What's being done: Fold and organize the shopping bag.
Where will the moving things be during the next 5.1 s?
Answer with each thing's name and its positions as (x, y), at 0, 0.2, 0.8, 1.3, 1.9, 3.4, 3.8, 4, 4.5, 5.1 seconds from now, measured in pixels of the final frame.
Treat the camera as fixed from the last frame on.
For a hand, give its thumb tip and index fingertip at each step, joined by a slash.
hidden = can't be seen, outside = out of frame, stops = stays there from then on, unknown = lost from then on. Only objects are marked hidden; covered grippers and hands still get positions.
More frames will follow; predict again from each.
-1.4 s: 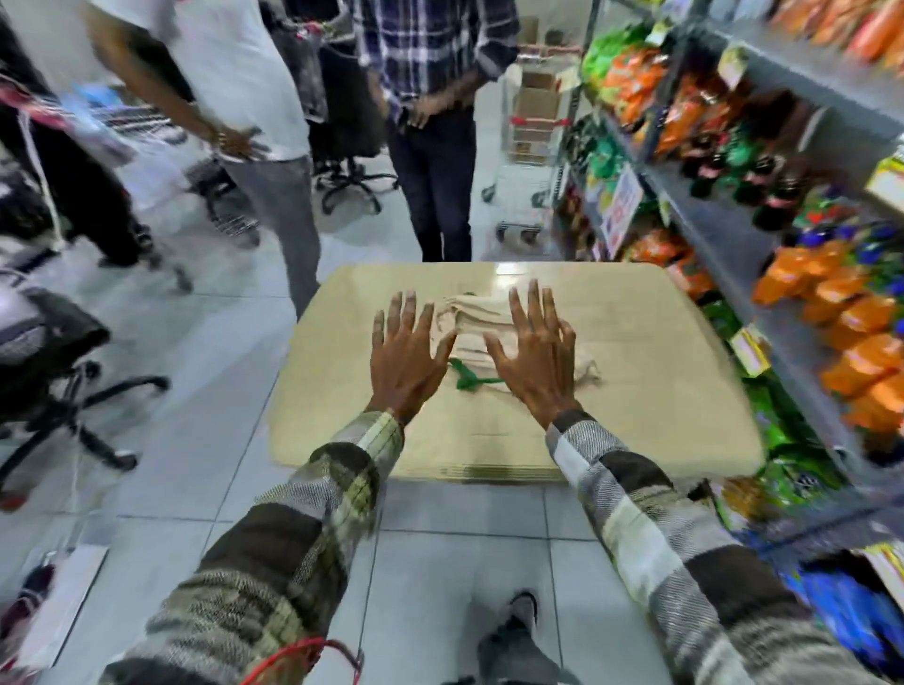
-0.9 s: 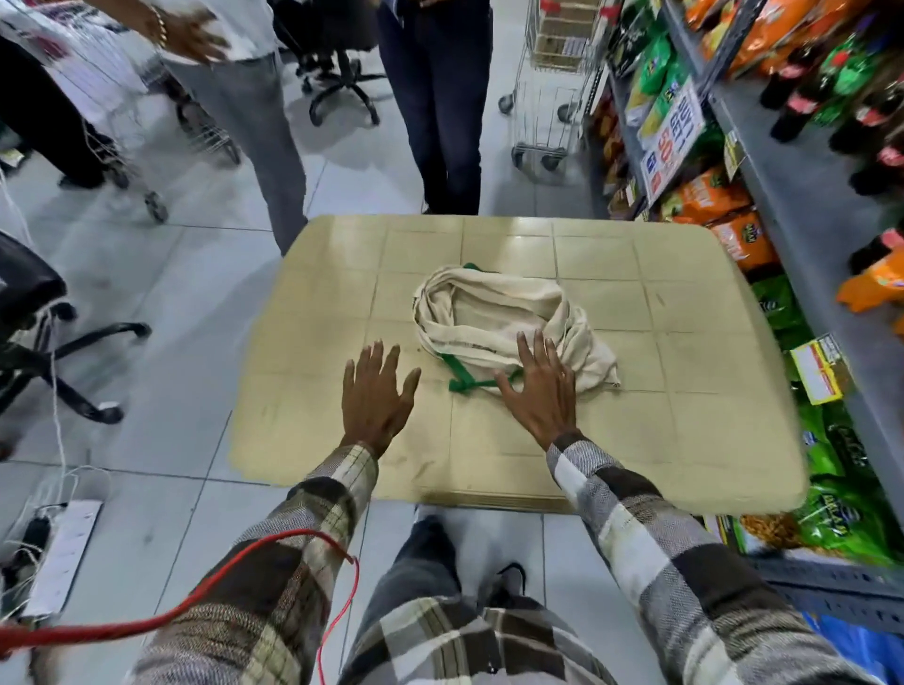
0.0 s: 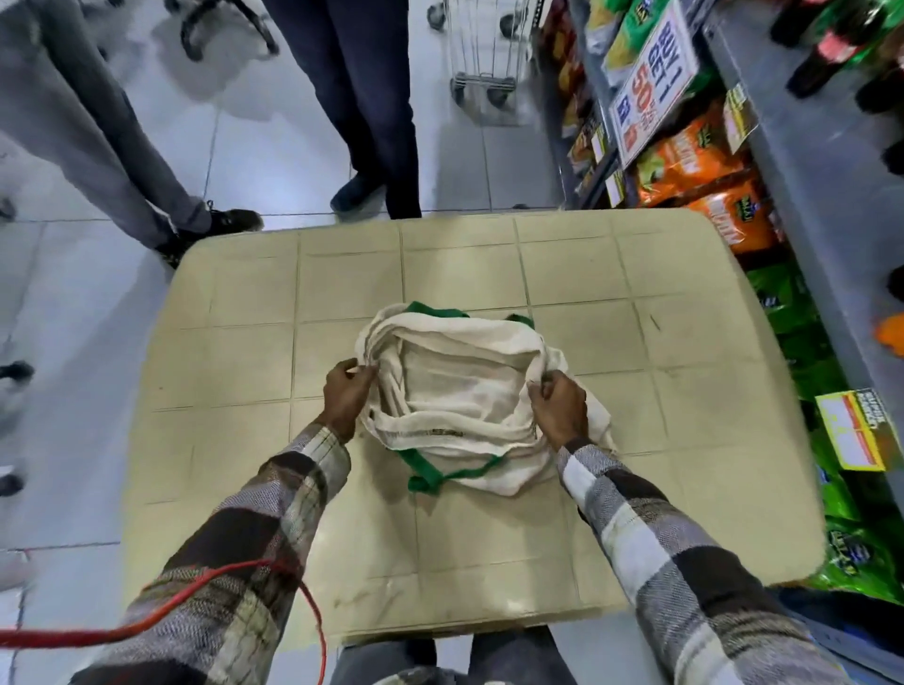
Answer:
cream cloth shopping bag with green handles: (463, 398) (461, 396) (467, 424) (470, 438) (482, 454) (468, 239) (469, 388) (478, 423) (477, 430) (488, 452)
left hand: (377, 365)/(365, 363) (369, 364)/(363, 364) (364, 392)/(353, 379) (348, 446)/(341, 440) (365, 474)/(349, 463) (213, 273)/(211, 249) (286, 513)/(320, 468) (303, 583)/(340, 552) (323, 629)/(350, 578) (347, 501)/(344, 521)
right hand: (531, 386)/(537, 392) (533, 382)/(540, 389) (587, 398)/(583, 410) (592, 451)/(599, 435) (589, 482)/(610, 433) (712, 234)/(725, 200) (637, 463)/(626, 443) (639, 507)/(617, 491) (637, 539)/(604, 510) (633, 497)/(628, 484)

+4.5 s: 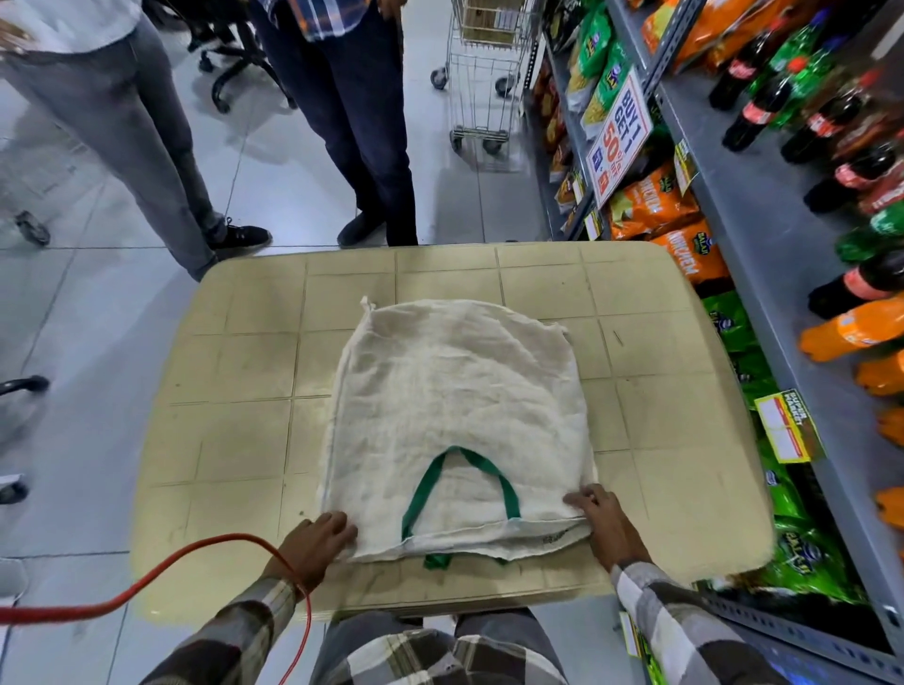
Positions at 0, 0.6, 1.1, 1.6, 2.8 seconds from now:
cream cloth shopping bag with green handles: (458, 431) (465, 446) (471, 406) (468, 405) (402, 392)
left hand: (309, 604)/(337, 559) (337, 485)/(333, 500) (359, 343)/(341, 336) (410, 433)/(414, 407) (407, 431)/(412, 396)
right hand: (600, 531)/(571, 505) (591, 486)/(589, 475) (579, 358)/(579, 364) (558, 390)/(572, 389) (416, 434)/(422, 393)

